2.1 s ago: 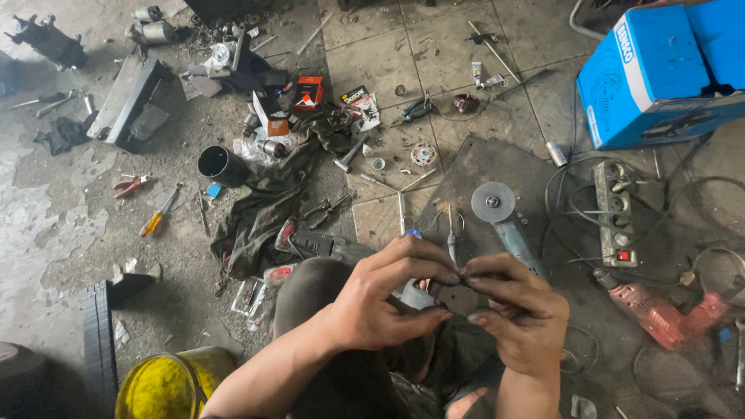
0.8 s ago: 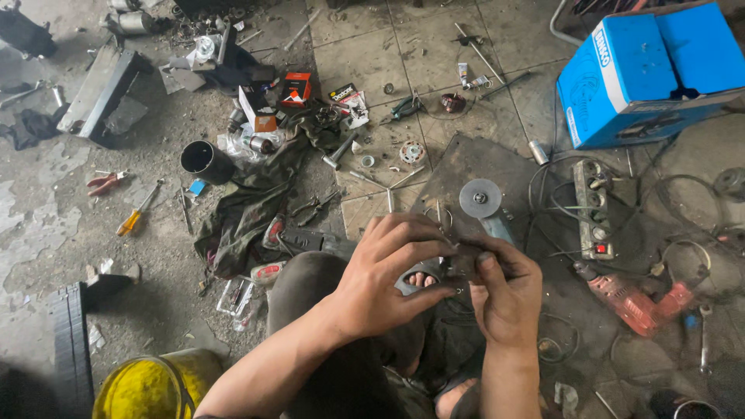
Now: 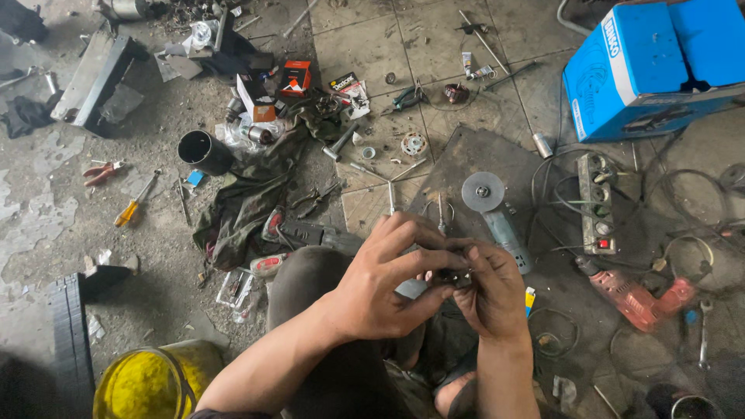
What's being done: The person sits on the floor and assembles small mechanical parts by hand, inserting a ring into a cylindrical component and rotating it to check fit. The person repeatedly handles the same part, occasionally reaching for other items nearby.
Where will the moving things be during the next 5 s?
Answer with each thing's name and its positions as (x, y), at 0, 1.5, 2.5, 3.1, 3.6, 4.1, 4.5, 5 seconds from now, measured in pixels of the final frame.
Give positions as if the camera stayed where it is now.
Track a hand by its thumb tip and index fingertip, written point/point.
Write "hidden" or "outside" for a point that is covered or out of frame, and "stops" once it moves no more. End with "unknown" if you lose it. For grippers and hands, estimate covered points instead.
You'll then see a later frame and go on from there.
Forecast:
small cylindrical metal housing with bolt ears: (454, 277) (449, 295) (461, 215) (410, 220) (418, 234) (400, 205) (488, 180) (583, 219)
left hand: (441, 291)/(455, 260) (439, 314)/(455, 284) (458, 234)/(467, 198) (419, 232)/(414, 212) (422, 244)/(422, 227) (404, 215)/(406, 199) (482, 192)/(499, 176) (588, 243)/(596, 199)
right hand: (478, 252)/(446, 247) (465, 265)/(448, 258) (469, 230)/(487, 209) (511, 232)/(522, 233) (579, 274)/(596, 268) outside/(729, 405) outside/(734, 418) (657, 322)/(683, 272)

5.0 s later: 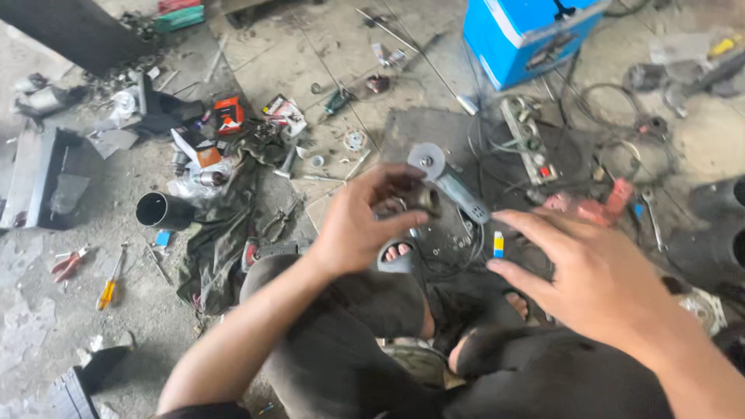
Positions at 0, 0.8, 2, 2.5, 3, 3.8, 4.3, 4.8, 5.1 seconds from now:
small cylindrical metal housing with bolt ears: (413, 200) (426, 233) (409, 242) (388, 239) (313, 185) (353, 153) (345, 153) (334, 146) (339, 142)
left hand: (423, 221)/(420, 177) (419, 253)/(415, 215) (398, 257)/(397, 225) (391, 249)/(389, 227) (311, 196)/(304, 182) (362, 163)/(350, 135) (345, 173)/(336, 144) (332, 157)/(321, 144) (335, 154)/(326, 138)
right hand: (497, 269)/(502, 216) (448, 251)/(449, 222) (433, 269)/(436, 228) (448, 274)/(458, 215) (526, 278)/(533, 269) (525, 265)/(526, 263) (532, 249)/(532, 245) (493, 237)/(489, 231) (516, 244)/(506, 248)

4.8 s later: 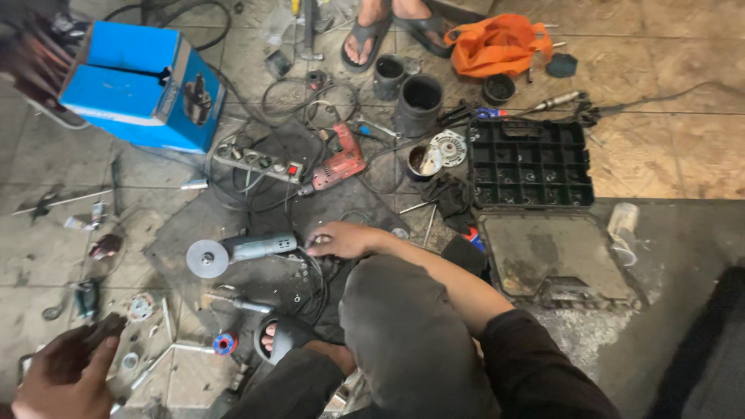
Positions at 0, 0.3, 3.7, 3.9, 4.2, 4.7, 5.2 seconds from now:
small cylindrical metal housing with bolt ears: (102, 332) (86, 337) hidden hidden hidden hidden (129, 348)
short grey plastic pipe: (389, 76) (389, 76) (389, 76) (389, 76) (377, 35) (372, 82) (379, 61)
left hand: (111, 342)/(87, 344) (92, 351)/(67, 349) unknown
right hand: (308, 254)/(306, 248) (339, 232)/(338, 240) (402, 101)/(436, 62) (394, 85)/(415, 47) (379, 86)/(379, 56) (376, 112)/(375, 108) (375, 89)/(379, 81)

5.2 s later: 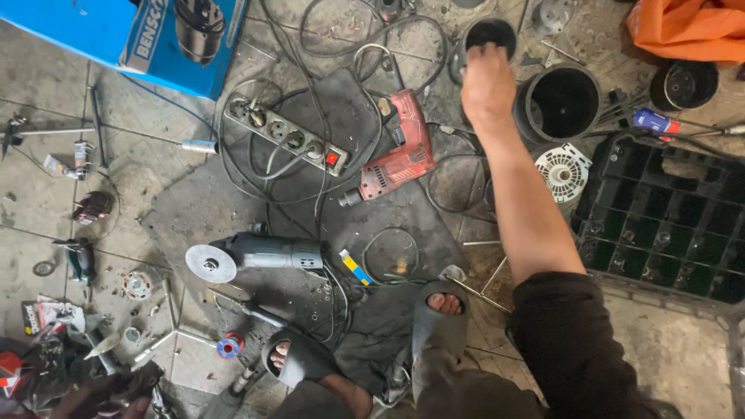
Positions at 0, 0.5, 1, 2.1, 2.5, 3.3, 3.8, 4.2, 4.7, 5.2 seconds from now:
small cylindrical metal housing with bolt ears: (134, 382) (138, 411) outside (156, 284) (146, 298) (126, 325) (143, 389) outside outside outside
short grey plastic pipe: (485, 44) (492, 60) stops
thin curved metal wire: hidden hidden hidden hidden hidden hidden (318, 169) outside outside hidden
left hand: (151, 383)/(130, 368) (172, 374)/(155, 357) outside (163, 307)/(133, 276) (149, 313)/(122, 301) (144, 303)/(123, 288) (152, 410)/(122, 364) outside outside outside
right hand: (462, 73)/(472, 62) (486, 101)/(544, 55) (475, 201)/(514, 151) outside outside outside (323, 166)/(317, 154) outside outside outside

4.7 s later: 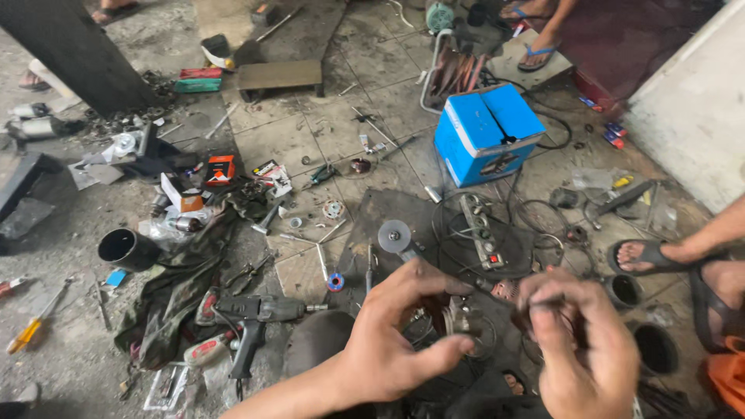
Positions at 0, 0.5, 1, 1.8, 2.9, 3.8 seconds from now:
small cylindrical metal housing with bolt ears: (460, 318) (499, 284) (461, 259) (449, 290) (443, 305) hidden
thin curved metal wire: (538, 305) hidden hidden (486, 301) (462, 344) (468, 324)
left hand: (464, 344)/(458, 288) (474, 295)/(474, 252) (440, 271)/(442, 229) (426, 295)/(441, 251) (420, 308)/(439, 269) (415, 317)/(419, 307)
right hand: (528, 311)/(537, 300) (534, 291)/(525, 274) (487, 268)/(489, 254) (458, 300)/(472, 296) (450, 321)/(470, 317) (474, 331)/(477, 313)

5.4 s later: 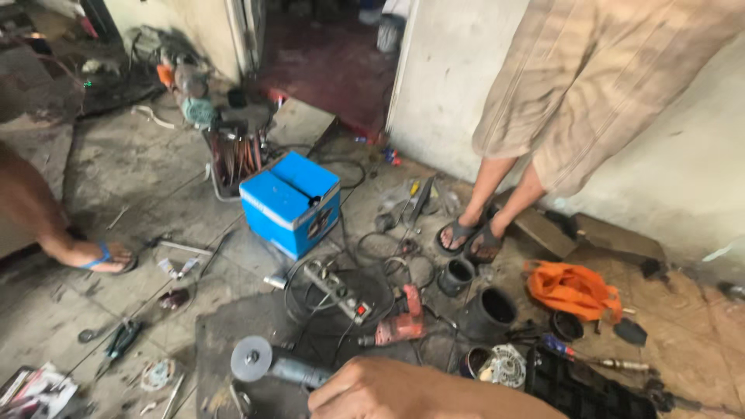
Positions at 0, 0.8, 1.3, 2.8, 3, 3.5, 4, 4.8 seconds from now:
small cylindrical metal housing with bolt ears: hidden outside outside (327, 381) (329, 380) (329, 384) (330, 386) (293, 397)
left hand: (304, 408)/(302, 382) outside outside outside/(275, 377) outside/(273, 382) outside/(276, 380) outside/(282, 377) outside/(274, 372)
right hand: outside (323, 407)/(319, 397) (343, 405)/(338, 395) (354, 368)/(345, 348) (358, 364)/(347, 348) (365, 375)/(352, 353) (362, 392)/(360, 352) (335, 367)/(339, 319)

